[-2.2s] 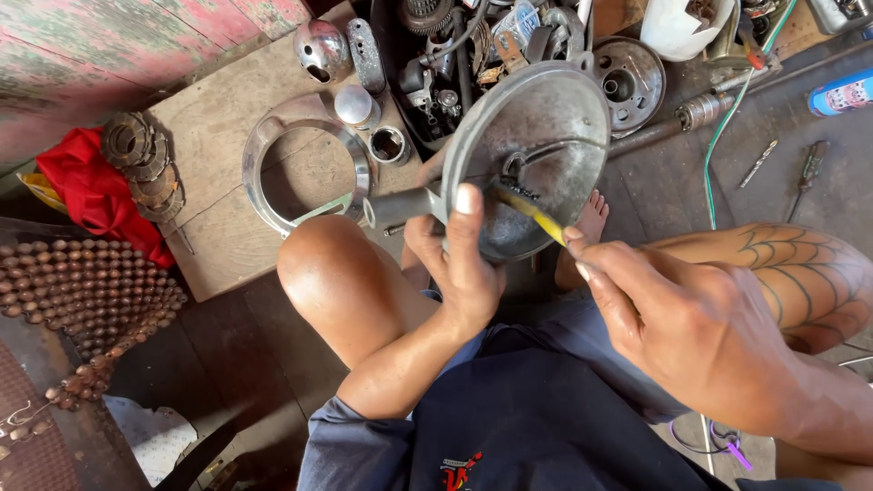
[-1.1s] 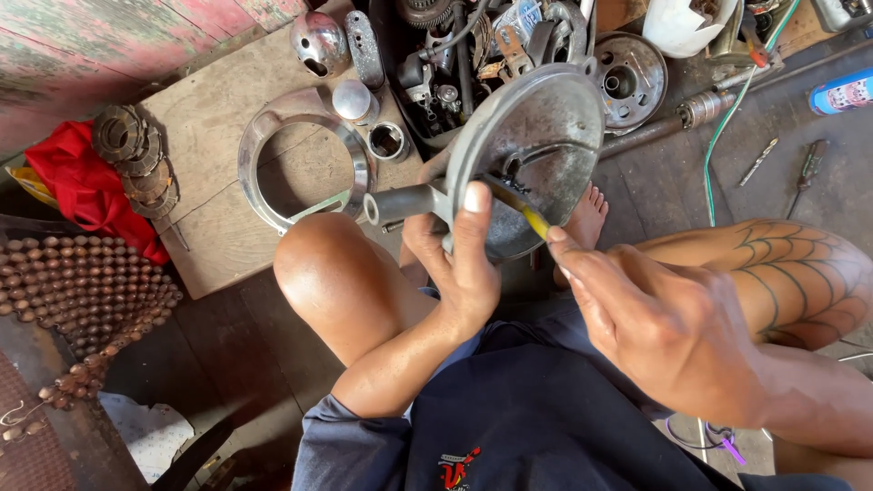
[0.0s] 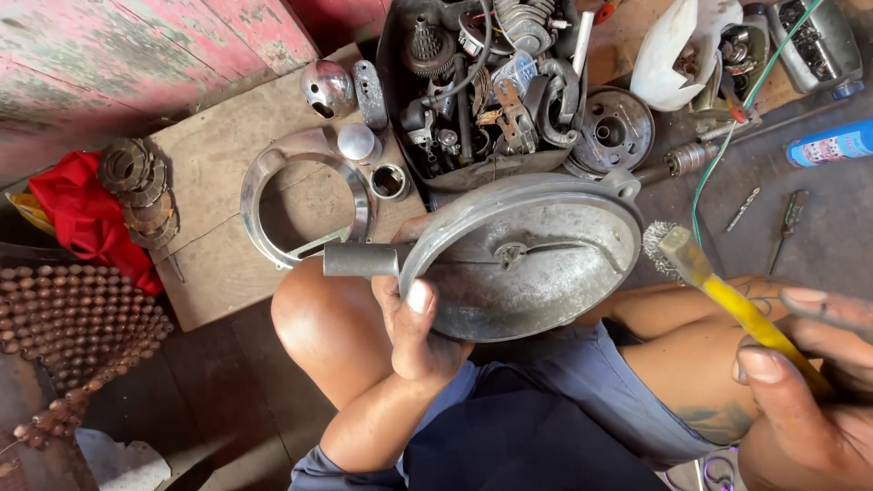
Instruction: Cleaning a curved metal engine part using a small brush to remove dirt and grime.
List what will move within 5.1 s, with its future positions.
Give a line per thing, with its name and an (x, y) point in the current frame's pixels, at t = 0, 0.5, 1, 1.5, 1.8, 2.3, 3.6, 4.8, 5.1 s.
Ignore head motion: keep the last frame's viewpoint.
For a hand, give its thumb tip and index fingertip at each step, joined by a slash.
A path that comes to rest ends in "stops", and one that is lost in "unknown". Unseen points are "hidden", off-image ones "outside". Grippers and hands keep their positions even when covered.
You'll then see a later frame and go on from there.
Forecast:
round gray metal engine cover with spout: (518, 256) (504, 216) (492, 230) (491, 225) (487, 209) (494, 212) (481, 307) (516, 208) (473, 200)
small yellow-handled wire brush: (739, 308) (579, 255) (580, 252) (554, 254) (548, 261) (564, 230) (743, 227) (587, 268) (624, 235)
left hand: (419, 290)/(417, 237) (470, 271)/(437, 203) (465, 301)/(414, 244) (472, 283)/(412, 254) (449, 268)/(403, 240) (454, 268)/(415, 237) (399, 296)/(434, 417) (514, 243)/(480, 209) (438, 203)/(429, 198)
right hand: (758, 352)/(746, 384) (598, 292)/(598, 276) (600, 274)/(586, 257) (569, 287)/(571, 276) (563, 293)/(557, 276) (581, 276)/(581, 255) (758, 269)/(743, 275) (597, 293)/(564, 243) (629, 264)/(643, 212)

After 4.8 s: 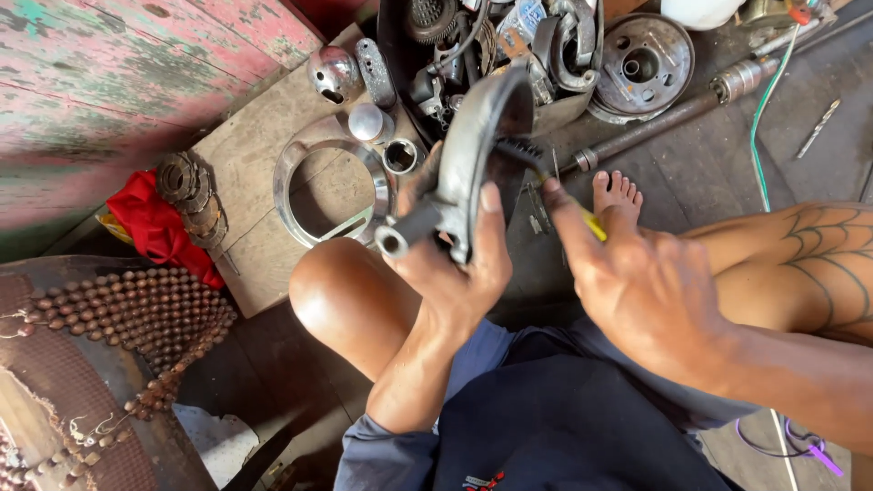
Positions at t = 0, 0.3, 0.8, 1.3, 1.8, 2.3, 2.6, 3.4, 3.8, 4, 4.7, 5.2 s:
round gray metal engine cover with spout: (480, 157) (434, 155) (516, 186) (528, 203) (470, 157) (493, 167) (538, 162) (494, 152) (530, 174) (522, 173) (545, 163) (524, 151)
small yellow-handled wire brush: (580, 213) (614, 171) (634, 119) (682, 147) (717, 181) hidden hidden (618, 212) (617, 212) (607, 221) (529, 233) (547, 237)
left hand: (483, 193)/(445, 163) (393, 162)/(396, 160) (441, 170)/(445, 173) (467, 289)/(450, 209) (435, 212)/(411, 154) (451, 228)/(439, 160) (484, 207)/(467, 154) (433, 213)/(425, 157) (459, 224)/(463, 168) (447, 229)/(459, 166) (476, 189)/(473, 138) (460, 157)/(446, 129)
right hand: (594, 237)/(552, 189) (622, 202)/(634, 143) (610, 154)/(643, 190) (635, 190)/(645, 209) (711, 214)/(725, 166) (587, 265)/(541, 225) (608, 274)/(558, 219) (645, 224)/(612, 189) (641, 246)/(598, 204) (633, 253)/(590, 207) (588, 269)/(538, 236) (592, 266)/(546, 221)

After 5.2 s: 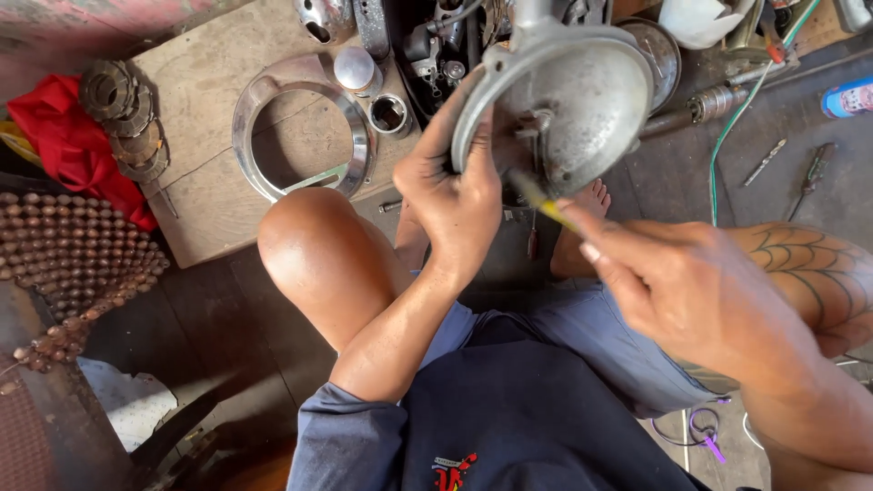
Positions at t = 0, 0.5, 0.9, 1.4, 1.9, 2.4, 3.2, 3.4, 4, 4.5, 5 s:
round gray metal engine cover with spout: (554, 115) (574, 118) (595, 168) (577, 153) (507, 96) (491, 94) (592, 159) (618, 196) (583, 201) (574, 169) (559, 172)
small yellow-handled wire brush: (557, 213) (710, 95) (686, 79) (771, 68) (657, 196) (594, 231) (774, 107) (811, 94) (757, 174) (683, 177) outside
left hand: (483, 110)/(473, 75) (483, 132)/(482, 102) (483, 119)/(517, 99) (478, 125)/(503, 119) (358, 88)/(405, 39) (356, 101)/(390, 47) (523, 120)/(548, 115) (560, 156)/(563, 166) (508, 126)/(532, 142) (549, 149)/(515, 172) (521, 125)/(515, 143)
right hand: (598, 248)/(559, 195) (637, 153)/(658, 160) (677, 133)/(709, 121) (761, 116)/(728, 75) (672, 212)/(680, 220) (624, 234)/(654, 247) (695, 162)/(773, 66) (764, 108)/(763, 163) (770, 181)/(793, 152) (674, 167)/(680, 176) (727, 155)/(793, 135)

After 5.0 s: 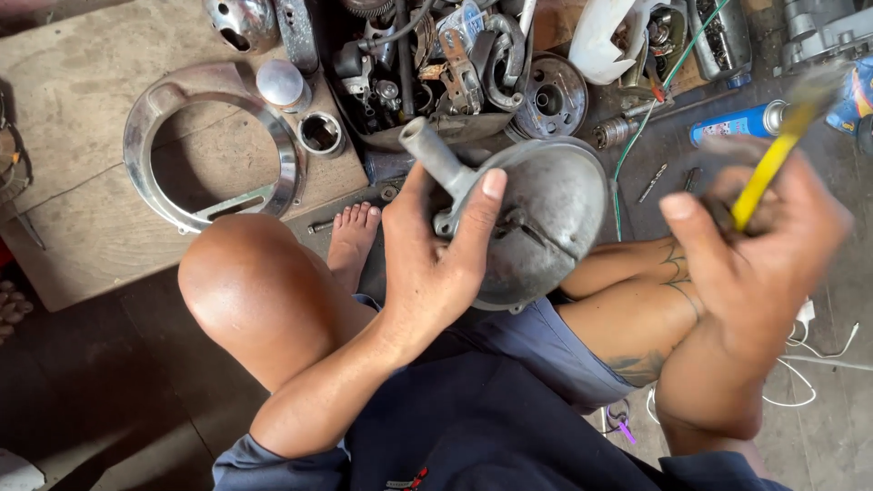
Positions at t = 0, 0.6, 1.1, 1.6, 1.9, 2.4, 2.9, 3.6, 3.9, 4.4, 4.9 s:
round gray metal engine cover with spout: (529, 222) (582, 180) (584, 187) (535, 159) (557, 173) (557, 182) (561, 181) (552, 178) (572, 141) (511, 164) (559, 187)
small yellow-handled wire brush: (767, 166) (695, 144) (697, 182) (601, 225) hidden hidden hidden (682, 175) (669, 163) (661, 181) (602, 211)
left hand: (494, 178)/(483, 191) (578, 266)/(553, 221) (503, 255)/(507, 184) (450, 206)/(442, 142) (455, 225)/(467, 151) (462, 228)/(460, 161) (473, 227)/(455, 154) (486, 215)/(496, 162) (583, 277)/(515, 155) (503, 231)/(478, 246) (515, 226)/(485, 160)
right hand: (661, 205)/(706, 188) (638, 160)/(660, 209) (624, 199)/(669, 225) (592, 239)/(614, 188) (581, 236)/(577, 230) (549, 251)/(535, 243) (585, 231)/(575, 209) (634, 172)/(650, 208) (628, 154)/(637, 207) (658, 204)/(651, 171) (607, 227)/(609, 232)

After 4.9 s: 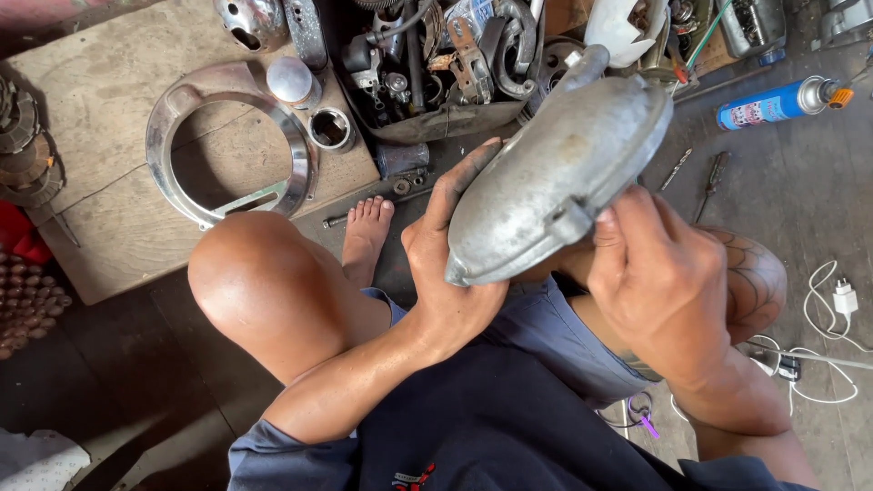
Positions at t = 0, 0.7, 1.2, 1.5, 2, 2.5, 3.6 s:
round gray metal engine cover with spout: (559, 175) (539, 157) (521, 123) (545, 160) (595, 166) (601, 184) (509, 168)
small yellow-handled wire brush: (607, 199) (535, 238) (761, 183) (749, 169) (826, 198) (847, 179) (655, 240)
left hand: (513, 216)/(483, 149) (490, 221)/(473, 147) (444, 151)/(489, 202) (493, 169)/(519, 217) (602, 281)/(538, 163) (593, 258)/(537, 225) (544, 222)/(555, 216)
right hand: (614, 216)/(617, 221) (548, 258)/(535, 230) (672, 215)/(760, 134) (663, 201)/(702, 167) (732, 190)/(759, 195) (764, 191)/(791, 197) (653, 240)/(651, 230)

